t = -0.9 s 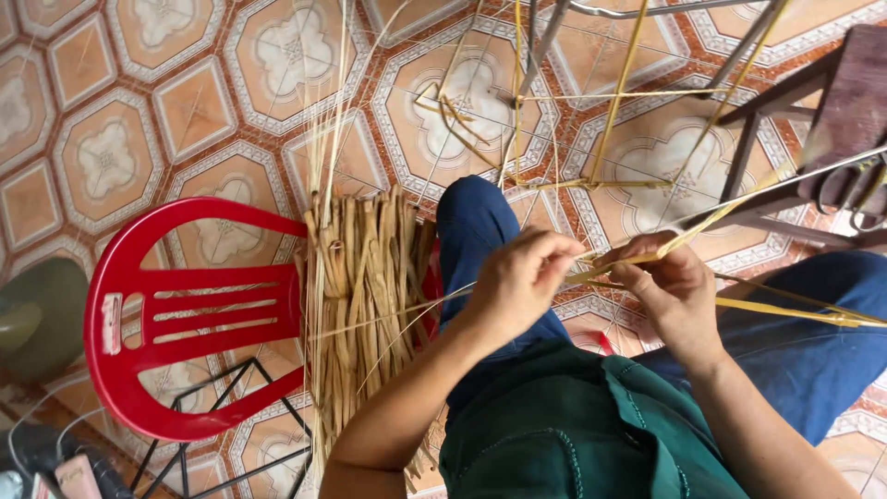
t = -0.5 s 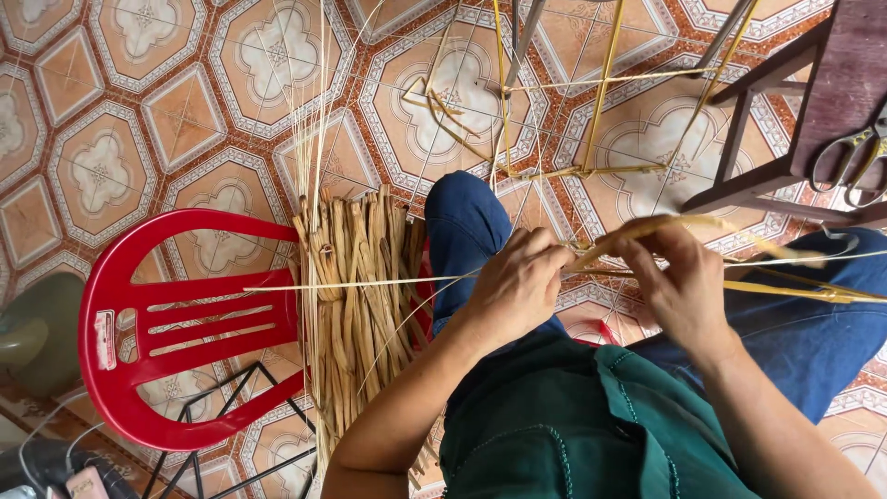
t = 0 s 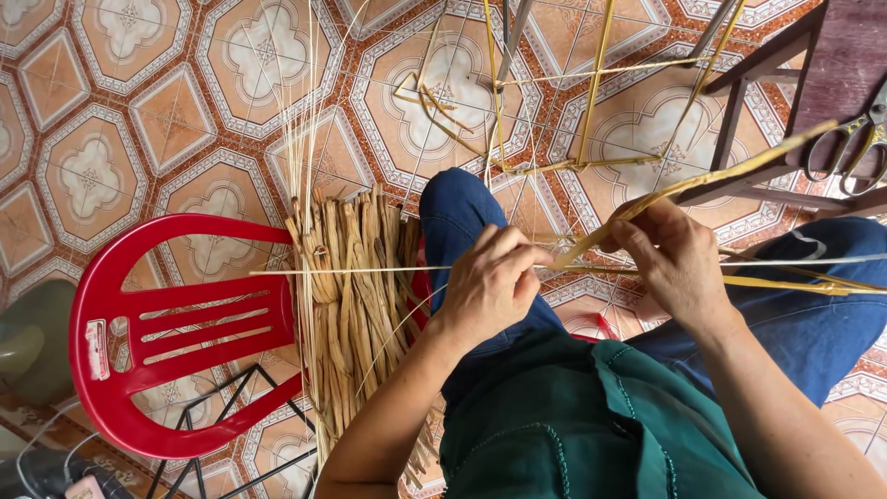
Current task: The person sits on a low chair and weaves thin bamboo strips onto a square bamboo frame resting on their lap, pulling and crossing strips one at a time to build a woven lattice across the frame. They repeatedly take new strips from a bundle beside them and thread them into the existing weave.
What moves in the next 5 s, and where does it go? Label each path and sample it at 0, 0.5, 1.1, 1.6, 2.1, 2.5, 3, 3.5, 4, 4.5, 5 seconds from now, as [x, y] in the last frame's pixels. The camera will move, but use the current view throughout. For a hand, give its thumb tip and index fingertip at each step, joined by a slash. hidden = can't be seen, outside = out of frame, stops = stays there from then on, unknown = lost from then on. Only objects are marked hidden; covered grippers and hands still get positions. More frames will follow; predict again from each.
flat tan dried fiber strip: [686, 186] [641, 173] [586, 289] [670, 330] [606, 224] [576, 285] [591, 303] [664, 313] [628, 262] [626, 317] [615, 261]
thin pale bamboo strip: [561, 268] [563, 265] [573, 271] [577, 268] [578, 268] [582, 271] [573, 269] [552, 268] [568, 249] [565, 260] [563, 261]
left hand: [531, 266]/[543, 262] [540, 266]/[542, 261] [563, 273]/[558, 264] [558, 281]/[568, 258] [572, 260]/[563, 254] [559, 265]/[566, 266] [618, 272]/[614, 268] [584, 271]/[575, 249] [589, 259]/[572, 242] [587, 280]/[575, 259] [592, 256]/[574, 249]
right hand: [622, 226]/[617, 223] [609, 206]/[608, 210] [599, 302]/[595, 278] [638, 280]/[628, 298] [640, 306]/[622, 298] [589, 310]/[586, 305] [602, 317]/[597, 325] [658, 266]/[622, 260] [605, 311]/[607, 288] [633, 299]/[616, 307] [606, 306]/[599, 280]

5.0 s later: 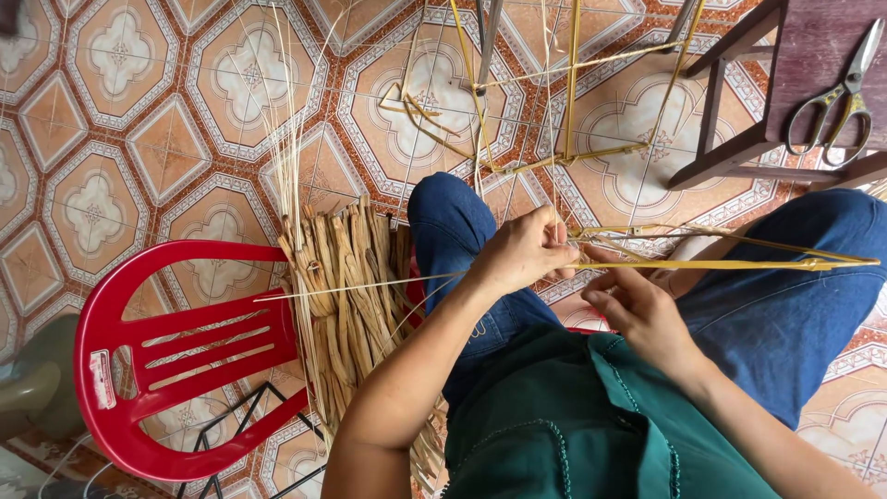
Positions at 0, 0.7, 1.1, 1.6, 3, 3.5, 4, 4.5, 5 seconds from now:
flat tan dried fiber strip: [599, 252] [679, 294] [600, 218] [608, 185] [615, 189] [612, 195] [643, 208] [707, 221] [633, 185]
thin pale bamboo strip: [547, 256] [541, 261] [523, 264] [482, 269] [502, 265] [494, 268] [537, 269] [563, 267] [553, 265]
thin pale bamboo strip: hidden hidden hidden hidden [305, 287] [250, 308] [360, 240] [529, 270] [539, 263]
left hand: [576, 250]/[558, 244] [564, 259]/[578, 259] [582, 258]/[572, 250] [593, 255]/[592, 250] [313, 317]/[309, 315] [261, 333]/[257, 326] [348, 261]/[355, 245] [550, 271]/[564, 260] [578, 272]/[575, 252]
right hand: [594, 297]/[586, 273] [659, 251]/[633, 257] [611, 260]/[606, 242] [656, 233]/[641, 224] [615, 248]/[622, 247] [607, 243]/[617, 241] [610, 261]/[609, 252] [623, 262]/[619, 250] [606, 229]/[611, 229]

